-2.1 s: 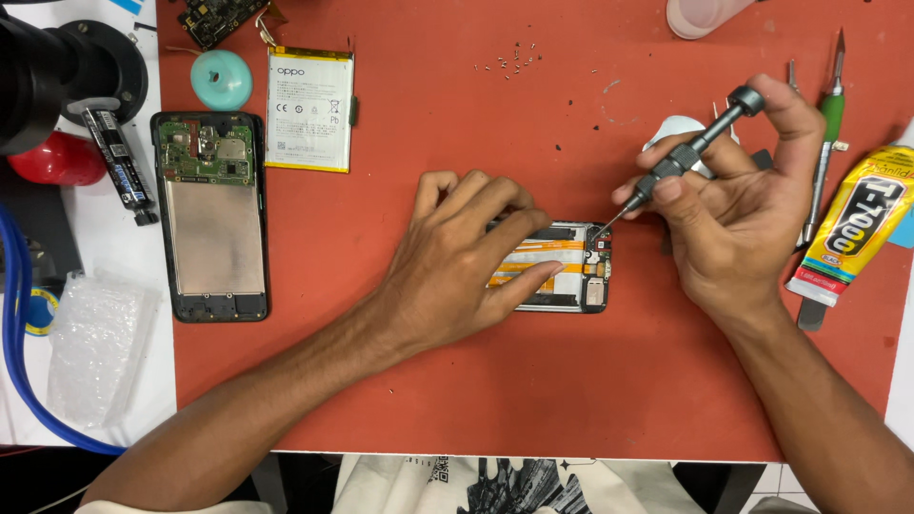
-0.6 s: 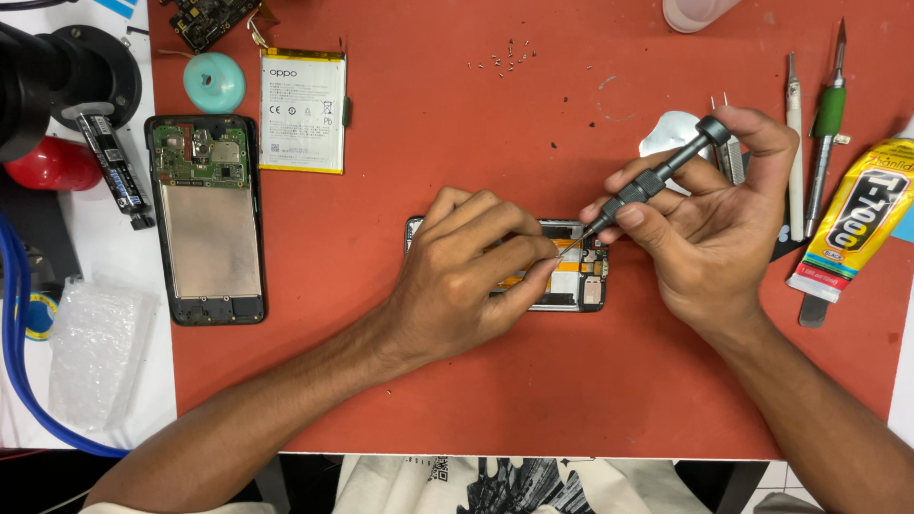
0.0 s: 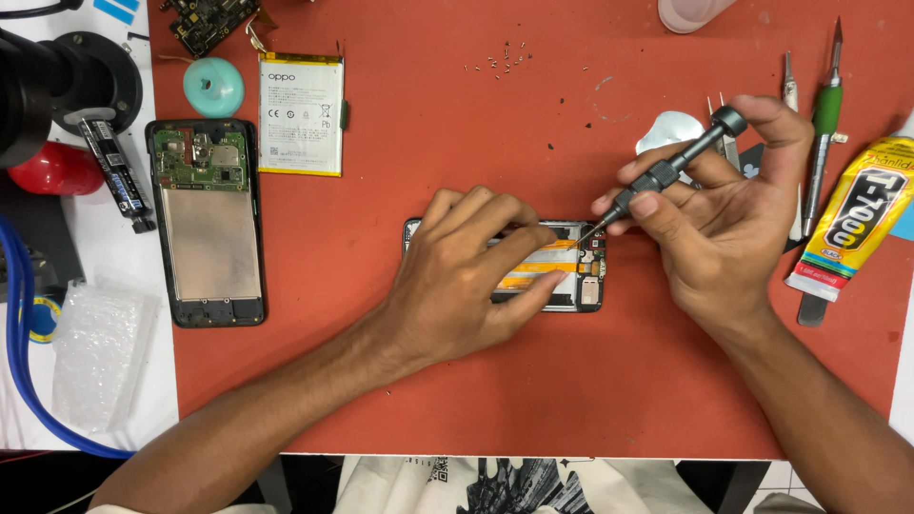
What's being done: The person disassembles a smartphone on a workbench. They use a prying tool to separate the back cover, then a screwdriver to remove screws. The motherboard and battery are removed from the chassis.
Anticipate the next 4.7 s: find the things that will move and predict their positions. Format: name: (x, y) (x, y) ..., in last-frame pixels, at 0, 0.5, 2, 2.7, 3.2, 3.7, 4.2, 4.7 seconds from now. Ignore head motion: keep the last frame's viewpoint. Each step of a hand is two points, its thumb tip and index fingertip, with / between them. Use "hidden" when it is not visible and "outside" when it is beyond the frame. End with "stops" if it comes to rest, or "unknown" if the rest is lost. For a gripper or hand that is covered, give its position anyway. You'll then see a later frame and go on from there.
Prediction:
dark gray precision screwdriver: (661, 174) (689, 154) (697, 150) (692, 151) (687, 151) stops
left hand: (565, 265)/(548, 239) (595, 305)/(581, 225) (579, 328)/(571, 280) (589, 329)/(548, 263) (582, 334)/(548, 260) (572, 328)/(556, 257) (576, 329)/(569, 250) (583, 315)/(576, 258)
right hand: (639, 194)/(728, 117) (670, 170)/(752, 89) (680, 163)/(764, 78) (677, 167)/(756, 80) (669, 169)/(750, 80) stops

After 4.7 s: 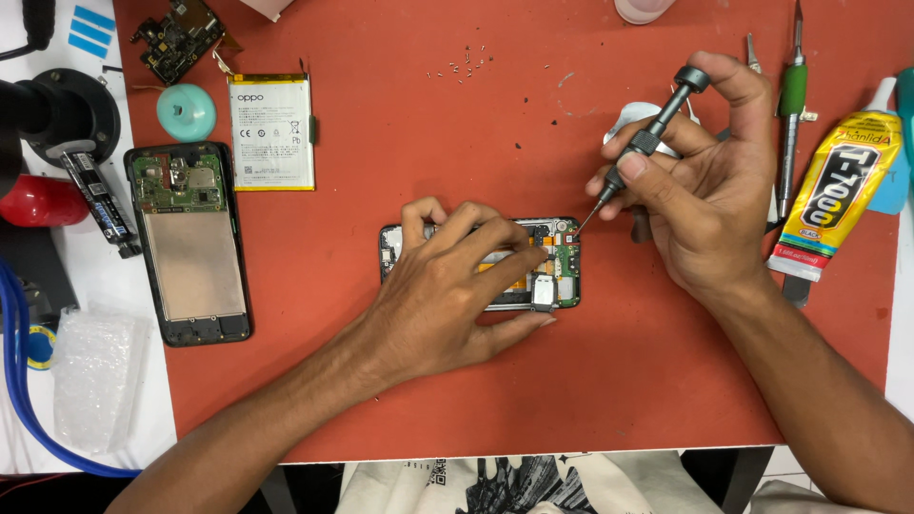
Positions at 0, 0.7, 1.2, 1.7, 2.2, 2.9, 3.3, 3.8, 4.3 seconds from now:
dark gray precision screwdriver: (643, 143) (644, 142) (644, 143) (653, 135) (593, 139) (532, 108) (420, 120) (364, 110) (356, 111)
speaker and bracket assembly with orange flex cable: (543, 266) (549, 263) (544, 266) (514, 271) (486, 277) (398, 298) (286, 236) (276, 224) (276, 213)
left hand: (555, 313)/(543, 256) (568, 310)/(548, 263) (564, 311)/(542, 269) (520, 304)/(510, 302) (479, 337)/(480, 316) (385, 349)/(386, 349) (283, 267)/(290, 286) (293, 259)/(271, 265) (325, 237)/(298, 239)
right hand: (625, 161)/(694, 71) (626, 160)/(696, 67) (624, 162)/(692, 68) (648, 143)/(708, 57) (590, 146)/(622, 67) (525, 113)/(552, 30) (410, 133)/(425, 46) (354, 122)/(365, 43) (347, 127)/(364, 43)

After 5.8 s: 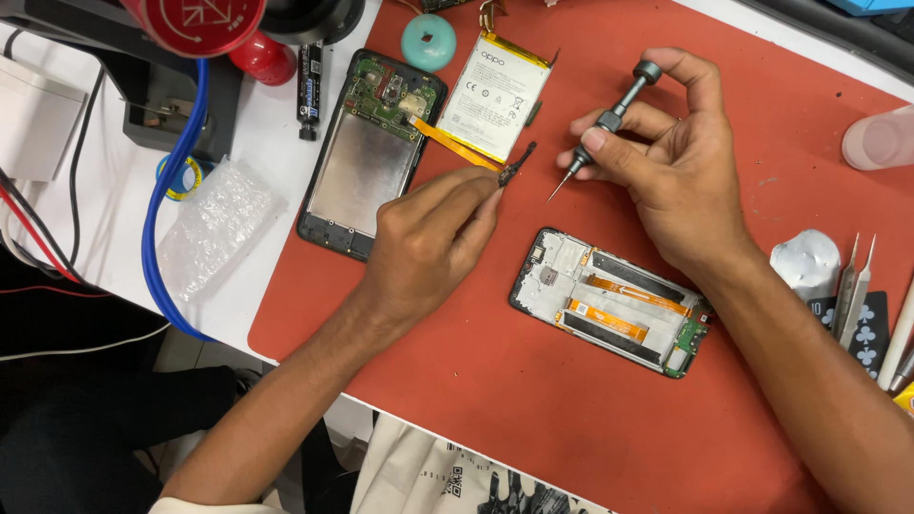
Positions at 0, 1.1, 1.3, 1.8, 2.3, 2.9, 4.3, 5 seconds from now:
dark gray precision screwdriver: (606, 124) (601, 129) (602, 129) (607, 127) (607, 127) (609, 134) (617, 243) (654, 204)
speaker and bracket assembly with orange flex cable: (506, 173) (504, 180) (507, 181) (518, 187) (521, 189) (515, 187) (549, 242) (531, 213)
left hand: (493, 188)/(493, 188) (488, 190)/(492, 187) (493, 194)/(497, 190) (513, 213)/(511, 217) (513, 206)/(509, 221) (501, 199)/(498, 211) (510, 300)/(520, 298) (505, 299)/(515, 265)
right hand: (590, 138)/(642, 70) (585, 144)/(642, 76) (587, 143)/(642, 74) (593, 142)/(644, 74) (593, 145)/(644, 75) (600, 149)/(642, 73) (604, 219)/(592, 212) (588, 181)/(571, 171)

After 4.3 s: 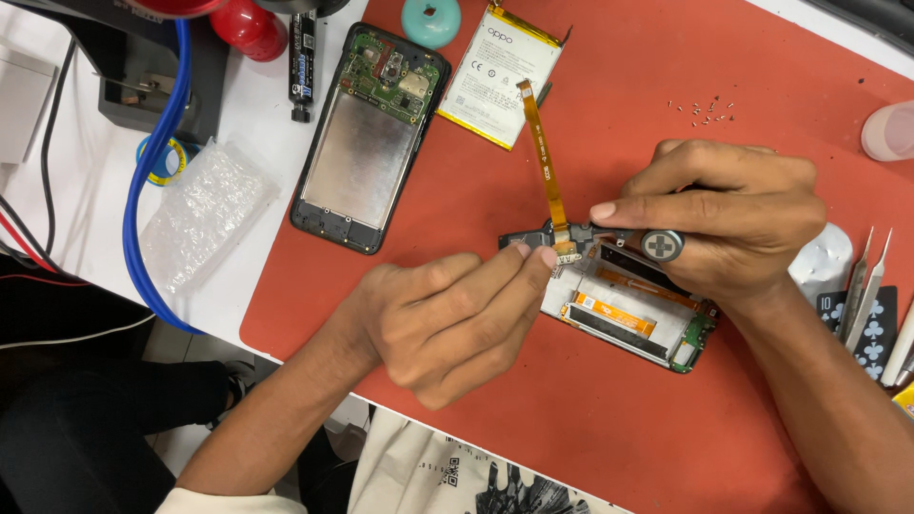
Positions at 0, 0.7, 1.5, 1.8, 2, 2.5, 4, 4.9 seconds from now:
dark gray precision screwdriver: (633, 240) (672, 198) (547, 136) (548, 144) (545, 157) (539, 164) (623, 170) (696, 89)
speaker and bracket assembly with orange flex cable: (563, 238) (543, 207) (474, 169) (473, 175) (473, 173) (476, 175) (476, 168) (494, 153)
left hand: (524, 302)/(531, 299) (517, 301)/(526, 262) (471, 174)/(449, 183) (446, 162)/(440, 180) (430, 155)/(444, 172) (443, 157)/(457, 162) (549, 202)/(541, 211) (592, 189)/(547, 194)
right hand: (620, 214)/(606, 206) (602, 172)/(583, 162) (494, 145)/(493, 135) (498, 153)/(492, 129) (499, 168)/(494, 141) (506, 169)/(490, 152) (561, 211)/(561, 156) (697, 101)/(668, 27)

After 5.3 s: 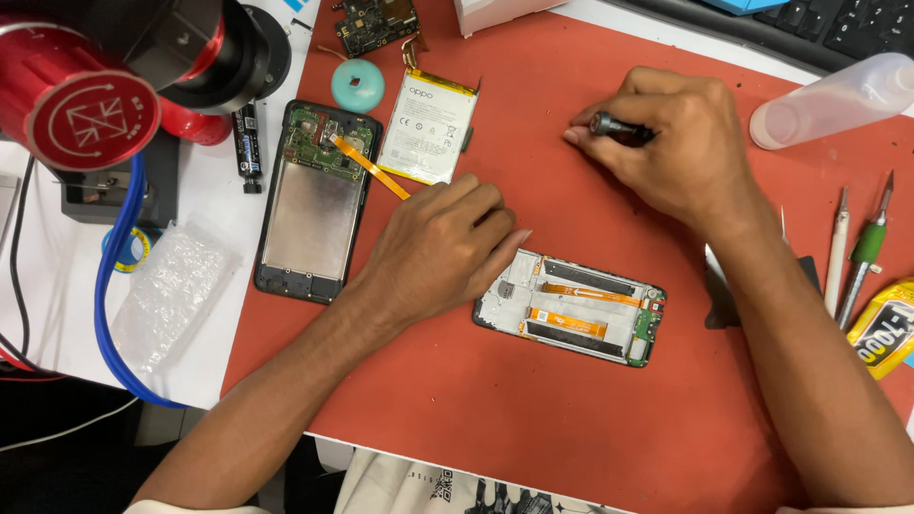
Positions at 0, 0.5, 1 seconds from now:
dark gray precision screwdriver: (620, 128) (661, 112) (646, 130)
left hand: (525, 225)/(496, 234) (542, 255)/(510, 256) (560, 303)/(558, 241)
right hand: (569, 128)/(582, 122) (618, 105)/(625, 116) (610, 131)/(609, 125)

